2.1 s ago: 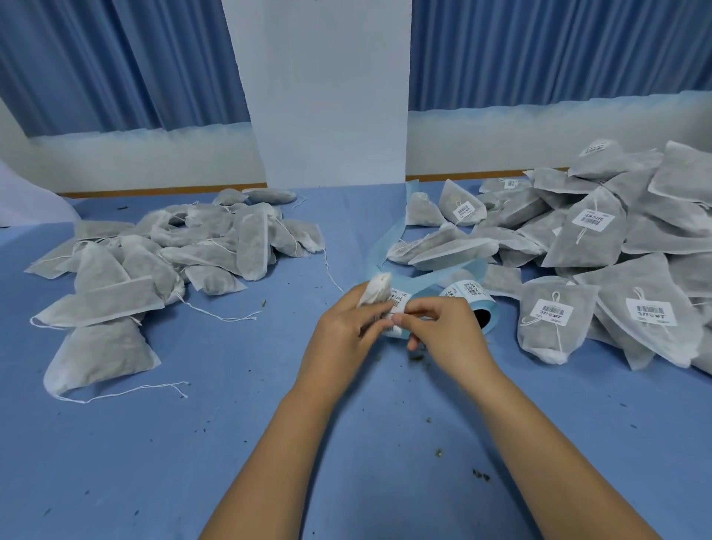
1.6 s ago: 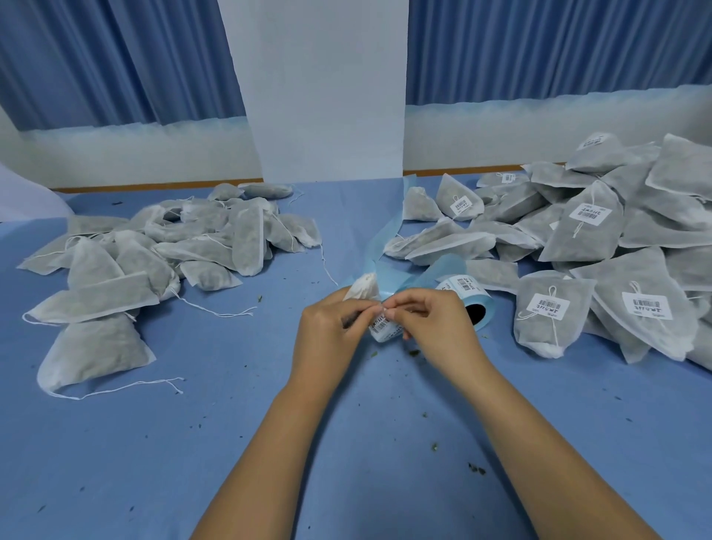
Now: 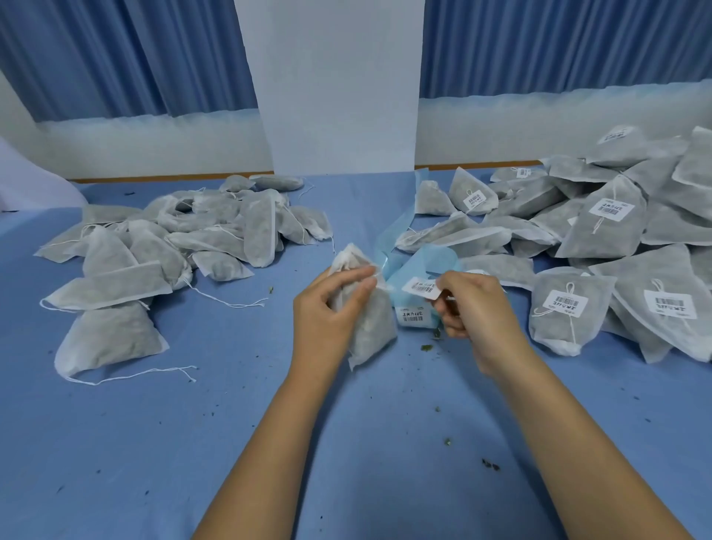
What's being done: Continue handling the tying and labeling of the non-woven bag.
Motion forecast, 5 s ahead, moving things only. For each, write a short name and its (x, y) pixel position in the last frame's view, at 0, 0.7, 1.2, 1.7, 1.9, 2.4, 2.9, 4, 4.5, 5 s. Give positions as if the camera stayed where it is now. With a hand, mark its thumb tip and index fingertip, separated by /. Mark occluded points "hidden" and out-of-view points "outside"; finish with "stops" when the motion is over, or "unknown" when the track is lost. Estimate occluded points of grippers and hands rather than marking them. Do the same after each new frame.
white non-woven drawstring bag: (367, 312) (373, 321) (381, 329) (380, 326) (377, 318) (391, 322) (412, 314) outside outside outside
white barcode label: (422, 288) (398, 295) (397, 304) (400, 297) (385, 293) (388, 303) (414, 292) outside outside outside
left hand: (372, 281)/(374, 269) (385, 301)/(389, 269) (392, 321)/(405, 274) (391, 303)/(400, 270) (379, 304)/(391, 263) (381, 294)/(388, 266) (409, 275)/(395, 246) outside outside (432, 269)/(463, 279)
right hand: (438, 286)/(437, 301) (406, 287)/(409, 308) (396, 296)/(404, 313) (386, 297)/(412, 317) (393, 288)/(413, 292) (388, 296)/(397, 298) (418, 287)/(420, 292) outside (681, 258)/(672, 250) (425, 284)/(406, 286)

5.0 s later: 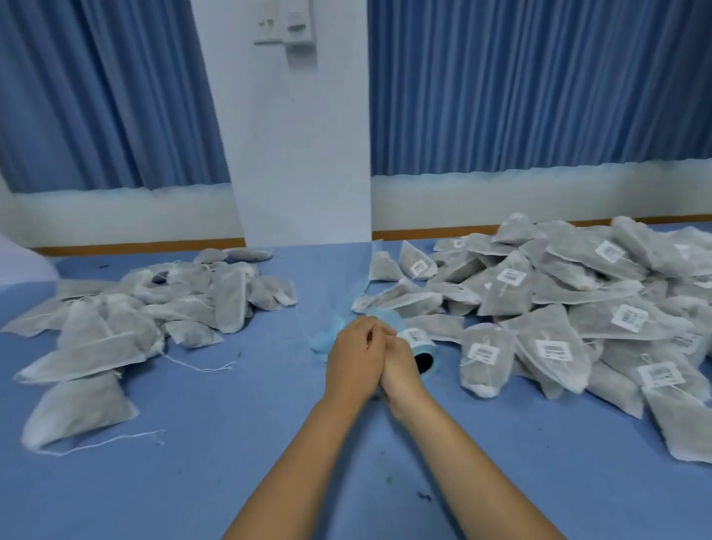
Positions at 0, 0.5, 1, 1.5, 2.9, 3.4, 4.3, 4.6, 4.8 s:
white non-woven drawstring bag: (229, 299) (229, 299) (306, 334) (309, 344) (303, 368) (297, 380) (300, 377) stops
left hand: (373, 330)/(396, 337) (260, 338)/(251, 328) (298, 331)/(310, 327) (327, 344)/(327, 331) (320, 343)/(322, 352) (308, 340)/(317, 331) (325, 350)/(329, 355) (319, 347)/(323, 352) (318, 347)/(320, 352)
right hand: (369, 342)/(354, 345) (320, 383)/(318, 395) (309, 360)/(324, 326) (328, 357)/(327, 352) (345, 334)/(343, 342) (345, 342)/(341, 349) (336, 342)/(333, 349) (325, 352)/(323, 361) (328, 341)/(330, 343)

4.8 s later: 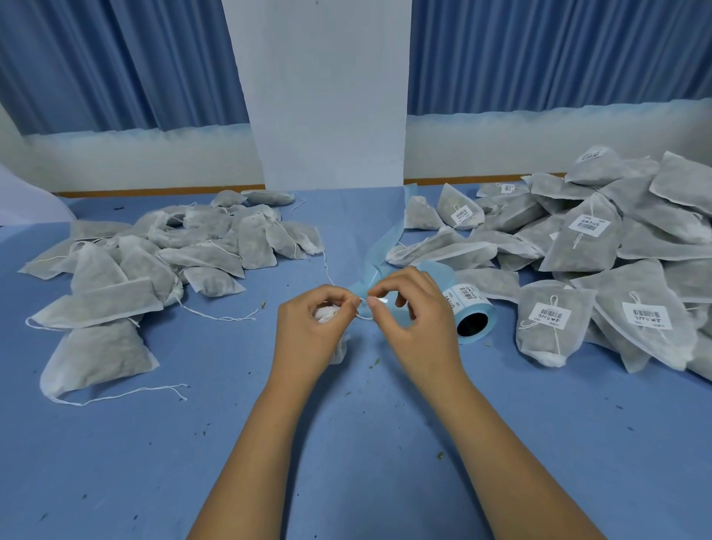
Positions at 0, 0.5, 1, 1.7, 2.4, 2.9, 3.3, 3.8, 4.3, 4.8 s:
white non-woven drawstring bag: (333, 333) (337, 339) (337, 348) (334, 351) (346, 383) (329, 325) (344, 306) (337, 310) (344, 287) (343, 291)
left hand: (356, 302)/(359, 309) (364, 302)/(373, 308) (364, 308)/(381, 305) (355, 302)/(368, 287) (379, 363)/(370, 351) (310, 293)/(319, 294) (327, 272)/(285, 249) (332, 298)/(345, 290) (348, 305)/(371, 297) (367, 307)/(366, 285)
right hand: (369, 296)/(371, 298) (376, 303)/(380, 306) (391, 291)/(386, 297) (412, 278)/(412, 280) (444, 267)/(441, 267) (355, 325)/(354, 327) (370, 321)/(370, 321) (403, 330)/(419, 329) (387, 296)/(395, 298) (385, 307)/(384, 285)

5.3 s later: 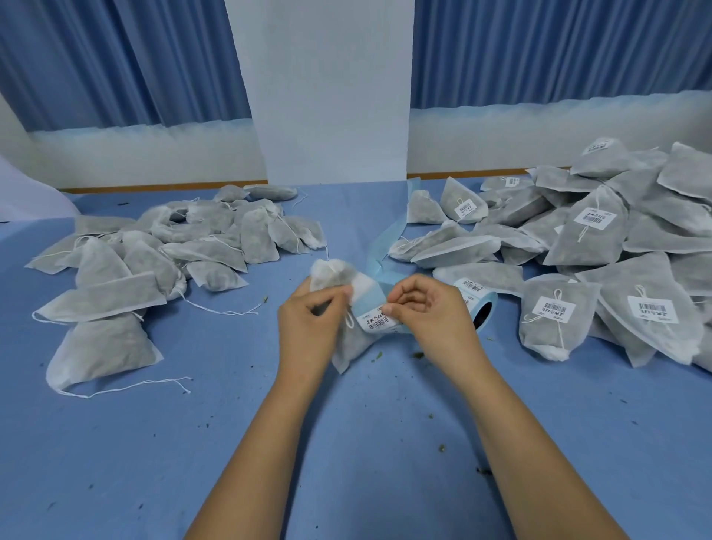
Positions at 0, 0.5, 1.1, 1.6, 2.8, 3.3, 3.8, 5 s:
white non-woven drawstring bag: (346, 312) (338, 284) (341, 296) (361, 309) (617, 277) (666, 143) (666, 143) hidden
white barcode label: (358, 287) (372, 293) (380, 283) (366, 301) outside outside hidden hidden
white non-woven bag with long string: (102, 351) (102, 351) (102, 351) (102, 351) hidden hidden hidden (77, 348)
left hand: (345, 291)/(358, 298) (348, 290)/(354, 279) (346, 288)/(347, 258) (378, 305)/(373, 262) outside/(703, 297) outside (608, 230)/(632, 239) (142, 348)/(138, 346)
right hand: (379, 310)/(388, 303) (392, 274)/(383, 317) (394, 278)/(401, 297) (371, 298)/(383, 312) outside outside (620, 251)/(619, 240) (304, 340)/(289, 342)

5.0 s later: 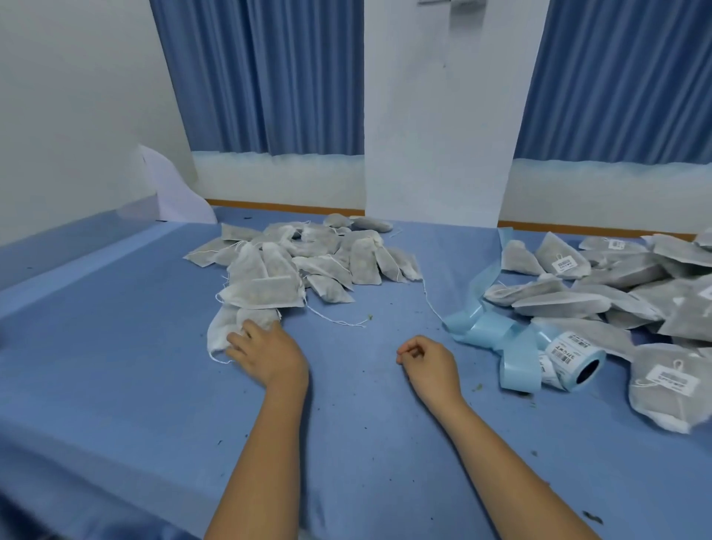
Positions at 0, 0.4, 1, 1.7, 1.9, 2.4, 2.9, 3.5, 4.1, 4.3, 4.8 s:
white non-woven drawstring bag: hidden (381, 343) (415, 352) (454, 361) (451, 354) (459, 369) (456, 361) (462, 366) (459, 352) (449, 350) (459, 338)
left hand: (277, 337)/(272, 335) (363, 347)/(362, 326) (471, 349)/(489, 331) (482, 327)/(492, 336) (462, 319)/(473, 307) (492, 350)/(499, 355) (472, 331)/(482, 339) (480, 332)/(491, 345) (485, 340)/(491, 347) (473, 334)/(478, 342) (447, 318)/(450, 330)
right hand: (409, 358)/(398, 357) (430, 366)/(409, 334) (474, 344)/(471, 353) (515, 327)/(510, 329) (485, 344)/(481, 349) (513, 325)/(510, 326) (482, 339)/(481, 346) (492, 332)/(496, 337) (500, 335)/(499, 340) (529, 325)/(524, 327) (535, 312)/(534, 315)

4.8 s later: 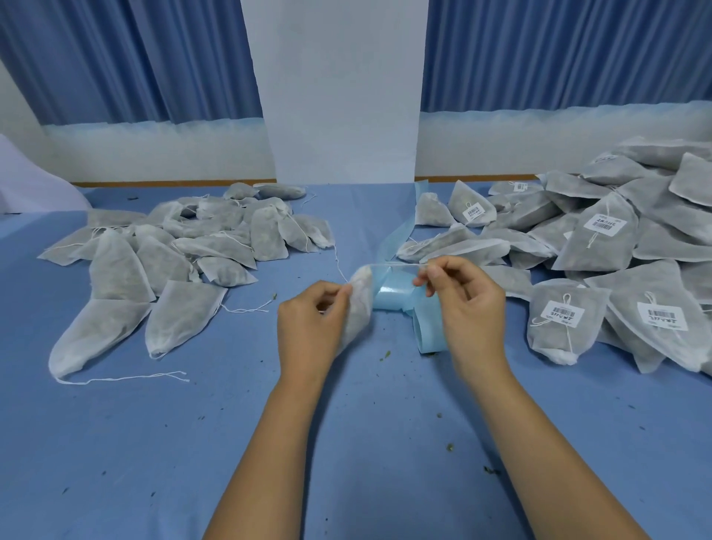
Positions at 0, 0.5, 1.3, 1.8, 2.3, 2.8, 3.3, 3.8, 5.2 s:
white non-woven drawstring bag: (355, 308) (346, 315) (355, 312) (364, 316) (371, 323) (370, 327) (368, 329) (338, 305) (383, 329)
white barcode label: hidden hidden hidden (416, 292) (401, 294) (388, 307) (382, 306) (339, 276) (381, 311)
left hand: (344, 287)/(348, 300) (319, 271)/(314, 297) (347, 296)/(346, 283) (357, 296)/(374, 284) (364, 302)/(376, 288) (384, 310)/(385, 299) (373, 305)/(383, 310) (325, 280)/(338, 279) (396, 329)/(393, 265)
right hand: (428, 268)/(425, 272) (360, 320)/(361, 323) (445, 353)/(460, 343) (427, 272)/(420, 276) (411, 304)/(414, 289) (398, 312)/(389, 309) (394, 315)/(383, 311) (420, 301)/(428, 287) (385, 305)/(393, 325)

